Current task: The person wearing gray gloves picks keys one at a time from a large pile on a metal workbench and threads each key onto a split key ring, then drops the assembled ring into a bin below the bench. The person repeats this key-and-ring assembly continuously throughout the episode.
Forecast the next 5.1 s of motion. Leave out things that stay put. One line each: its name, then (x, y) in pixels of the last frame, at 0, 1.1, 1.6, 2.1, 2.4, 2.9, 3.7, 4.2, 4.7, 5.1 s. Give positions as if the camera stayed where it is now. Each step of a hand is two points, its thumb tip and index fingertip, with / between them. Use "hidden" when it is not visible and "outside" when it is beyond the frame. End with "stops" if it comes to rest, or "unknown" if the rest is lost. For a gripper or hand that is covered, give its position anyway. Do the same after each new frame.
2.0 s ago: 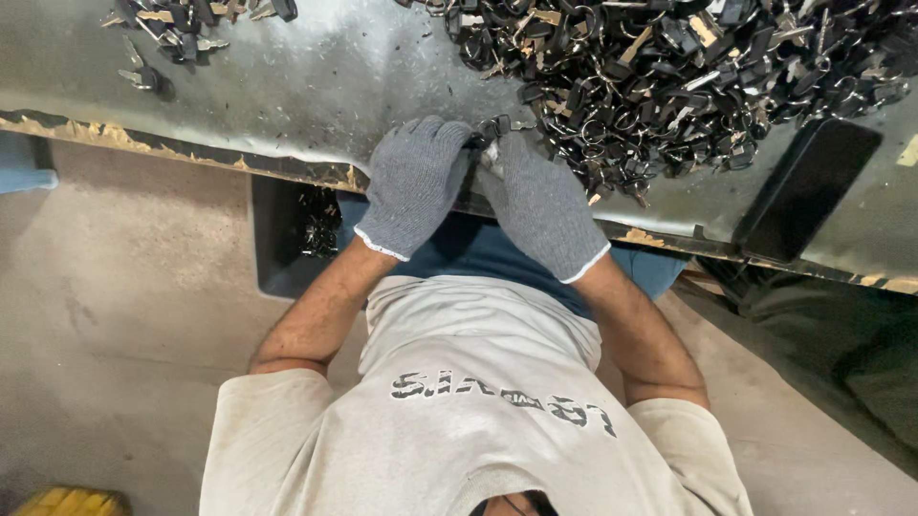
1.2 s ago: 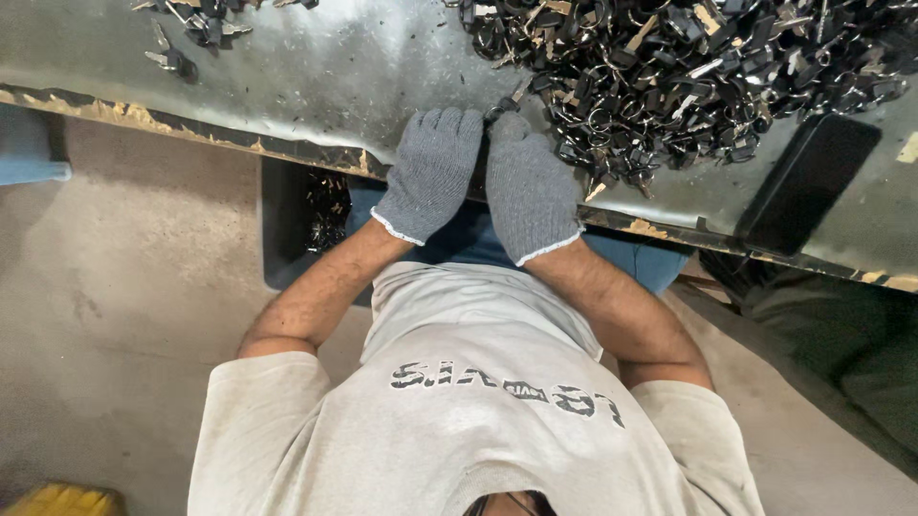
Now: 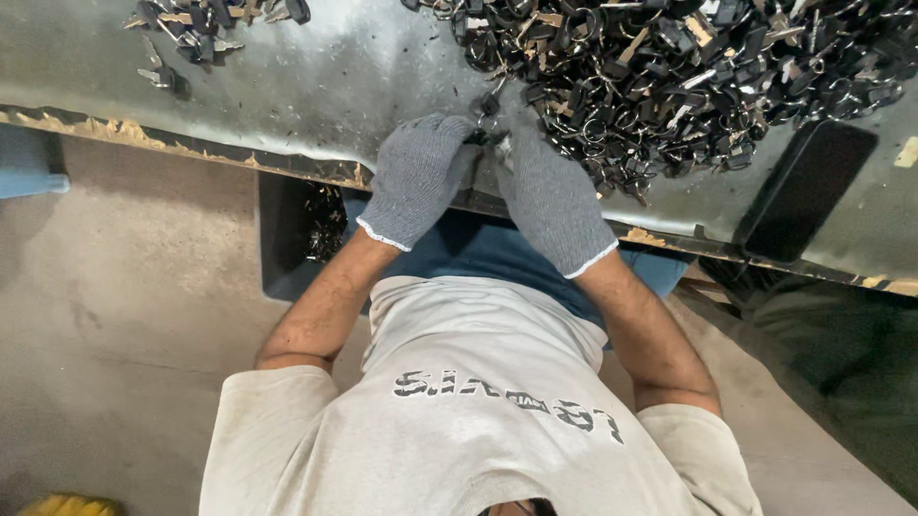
small metal hand tool with wrapped handle: (503, 148) (486, 155) (505, 156) (526, 158) (503, 139) (556, 119) (497, 163) (486, 175) (492, 165) (486, 178)
black-headed keys on a split ring: (486, 115) (489, 125) (487, 123) (499, 128) (490, 128) (501, 144) (487, 131) (484, 132) (484, 128) (490, 153)
left hand: (472, 150)/(470, 127) (466, 157)/(459, 114) (469, 162)/(468, 140) (467, 174)/(468, 153) (466, 167)/(463, 159) (472, 166)/(472, 152) (464, 171)/(468, 145) (462, 181)/(477, 140) (464, 170)/(465, 150) (470, 193)/(465, 185)
right hand: (497, 170)/(514, 119) (500, 166)/(513, 155) (501, 169)/(515, 126) (499, 155)/(522, 113) (493, 147)/(503, 100) (515, 128)/(546, 86) (490, 179)/(510, 158) (487, 189)/(505, 176) (491, 180)/(511, 160) (493, 186)/(510, 186)

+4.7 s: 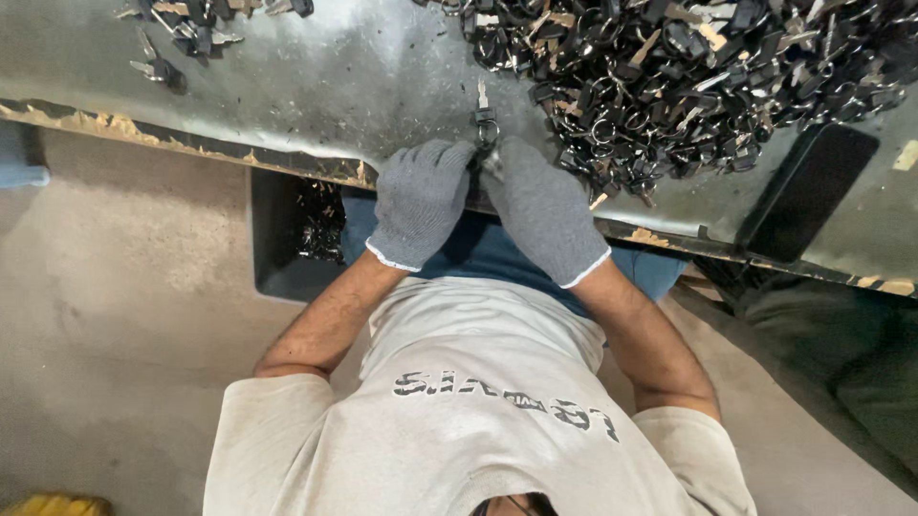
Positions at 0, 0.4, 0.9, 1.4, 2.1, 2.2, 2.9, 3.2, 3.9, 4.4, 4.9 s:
small metal hand tool with wrapped handle: (493, 163) (487, 176) (517, 175) (514, 168) (506, 152) (505, 150) (510, 148) (496, 150) (505, 151) (494, 149) (504, 164)
black-headed keys on a split ring: (486, 126) (491, 150) (495, 150) (475, 129) (493, 124) (492, 123) (499, 127) (494, 124) (493, 118) (286, 33) (201, 46)
left hand: (466, 168)/(467, 147) (471, 191)/(466, 183) (480, 173)/(458, 174) (467, 153)/(466, 121) (470, 167)/(474, 143) (472, 163)/(474, 136) (465, 147)/(456, 137) (463, 150)/(460, 130) (463, 146)/(455, 131) (427, 84)/(434, 57) (474, 137)/(462, 111)
right hand: (492, 178)/(512, 159) (494, 184)/(511, 185) (503, 192)/(527, 154) (505, 183)/(532, 157) (499, 163)/(515, 141) (491, 174)/(511, 138) (500, 168)/(518, 142) (492, 171)/(512, 144) (493, 168)/(512, 127) (492, 168)/(513, 116) (499, 187)/(520, 151)

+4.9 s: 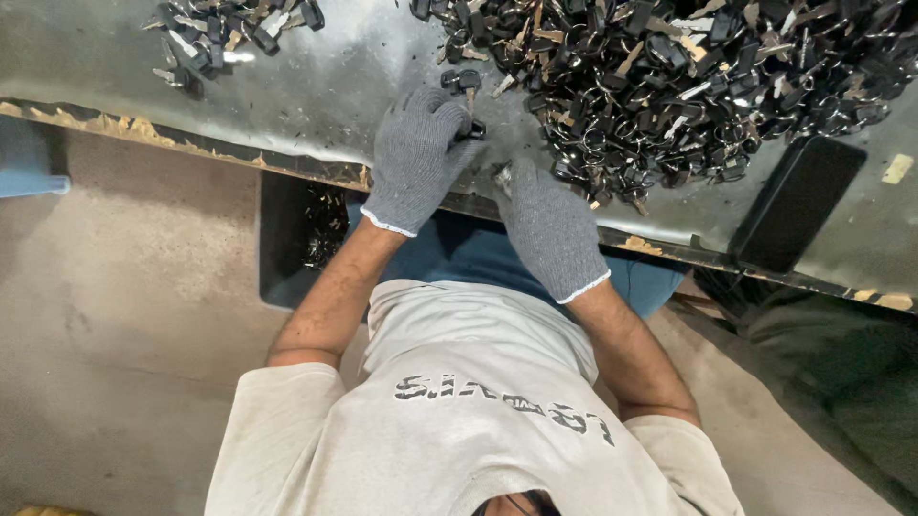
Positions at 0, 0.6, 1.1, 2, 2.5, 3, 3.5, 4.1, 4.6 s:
small metal hand tool with wrapped handle: (503, 176) (478, 195) (528, 171) hidden hidden hidden (483, 182) hidden hidden
black-headed keys on a split ring: (472, 129) (517, 163) (490, 141) (500, 141) (492, 138) (491, 137) (502, 139) (503, 141) (496, 130)
left hand: (474, 149)/(463, 124) (474, 163)/(484, 129) (470, 164)/(466, 136) (462, 181)/(473, 148) (463, 176)/(476, 145) (463, 175)/(475, 147) (481, 128)/(511, 79) (471, 176)/(477, 150) (469, 166)/(478, 145)
right hand: (498, 198)/(519, 164) (481, 225)/(493, 198) (511, 192)/(540, 181) (501, 180)/(517, 173) (503, 175)/(519, 158) (499, 178)/(510, 168) (487, 199)/(503, 163) (505, 173)/(512, 169) (506, 166)/(526, 116)

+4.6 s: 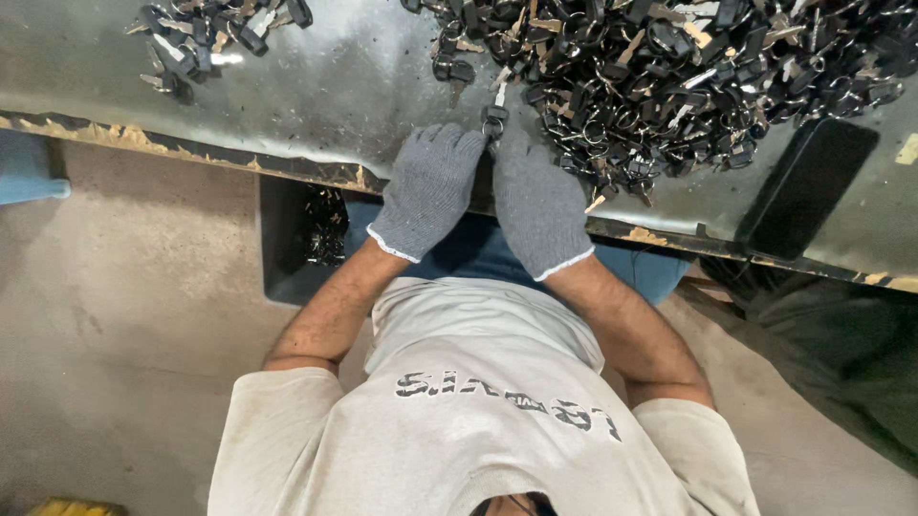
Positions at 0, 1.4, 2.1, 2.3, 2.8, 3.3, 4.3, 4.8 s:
small metal hand tool with wrapped handle: hidden (497, 159) (485, 163) (491, 173) (481, 171) (496, 159) (494, 206) (489, 202)
black-headed keys on a split ring: (495, 120) (486, 128) (488, 126) (492, 148) (497, 138) (330, 86) (198, 93) (198, 93)
black-headed keys on a split ring: (455, 72) (455, 72) (455, 72) (455, 72) (455, 72) (455, 72) (495, 140) (511, 167)
left hand: (468, 159)/(477, 137) (468, 160)/(475, 122) (471, 164)/(469, 144) (464, 165)/(459, 150) (464, 180)/(480, 148) (428, 114)/(418, 77) (519, 157)/(531, 123) (489, 163)/(493, 137)
right hand: (506, 158)/(525, 105) (492, 179)/(514, 134) (498, 182)/(517, 136) (498, 189)/(512, 169) (481, 186)/(496, 169) (490, 174)/(509, 134) (491, 228)/(511, 197) (492, 222)/(506, 193)

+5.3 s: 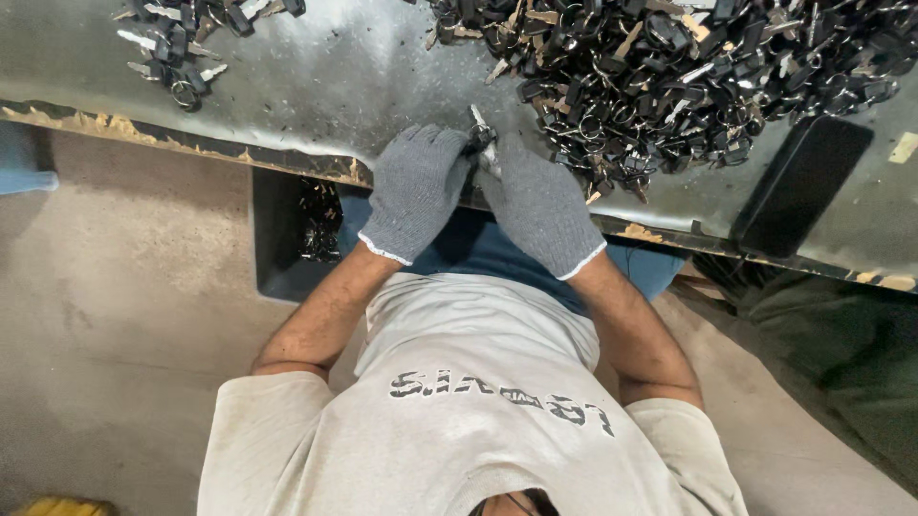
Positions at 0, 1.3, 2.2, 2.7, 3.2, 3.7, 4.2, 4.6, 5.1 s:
small metal hand tool with wrapped handle: (489, 156) (490, 151) (514, 144) (524, 152) (500, 148) (511, 173) (500, 175) (506, 185) (498, 157)
black-headed keys on a split ring: (482, 135) (488, 125) (500, 132) (507, 132) (483, 126) (472, 132) (497, 144) (508, 99) (488, 131)
left hand: (465, 164)/(465, 143) (470, 159)/(481, 125) (487, 163)/(480, 160) (498, 151)/(484, 147) (468, 160)/(453, 162) (454, 153)/(427, 110) (490, 151)/(496, 110) (505, 147)/(506, 111) (471, 164)/(476, 142)
right hand: (485, 182)/(500, 153) (488, 166)/(499, 140) (515, 160)/(535, 128) (520, 168)/(543, 92) (498, 172)/(513, 155) (504, 187)/(522, 155) (500, 196)/(519, 116) (506, 213)/(523, 141) (490, 174)/(509, 138)

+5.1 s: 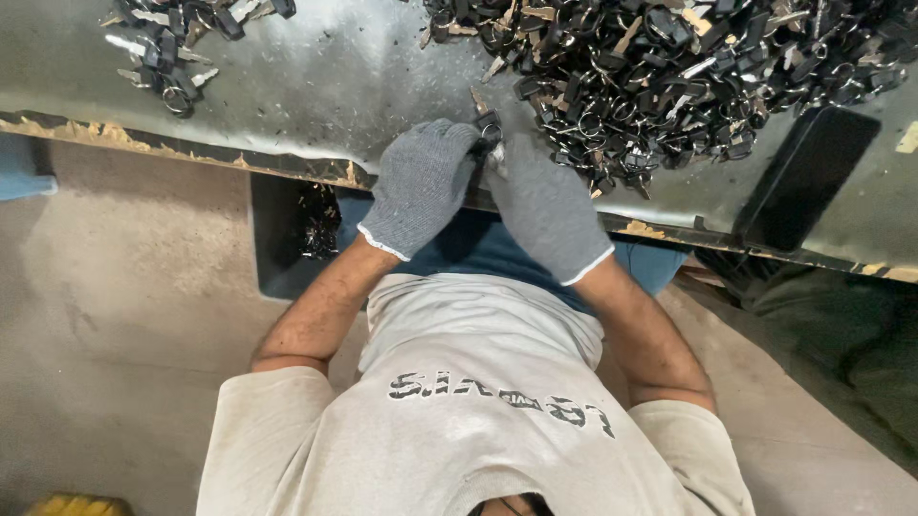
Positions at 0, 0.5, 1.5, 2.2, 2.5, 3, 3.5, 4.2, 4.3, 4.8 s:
small metal hand tool with wrapped handle: (496, 153) (508, 163) (498, 149) (486, 170) (491, 166) (499, 160) (504, 165) (493, 149) (505, 157) (493, 169)
black-headed keys on a split ring: (486, 128) (486, 136) (496, 120) (499, 133) (501, 138) (211, 52) (211, 52) hidden hidden hidden
black-headed keys on a split ring: hidden hidden hidden hidden hidden (437, 29) (495, 123) stops
left hand: (469, 161)/(474, 139) (470, 167)/(475, 143) (471, 162)/(468, 142) (467, 177)/(485, 147) (474, 162)/(480, 137) (466, 39)/(452, 11) (471, 150)/(465, 111) (476, 152)/(479, 134) (473, 153)/(475, 136) (470, 158)/(477, 118)
right hand: (490, 171)/(507, 134) (497, 182)/(514, 153) (498, 162)/(523, 114) (485, 182)/(500, 156) (510, 164)/(529, 135) (494, 179)/(512, 131) (498, 185)/(521, 122) (506, 161)/(516, 149) (504, 172)/(520, 155) (499, 161)/(516, 158)

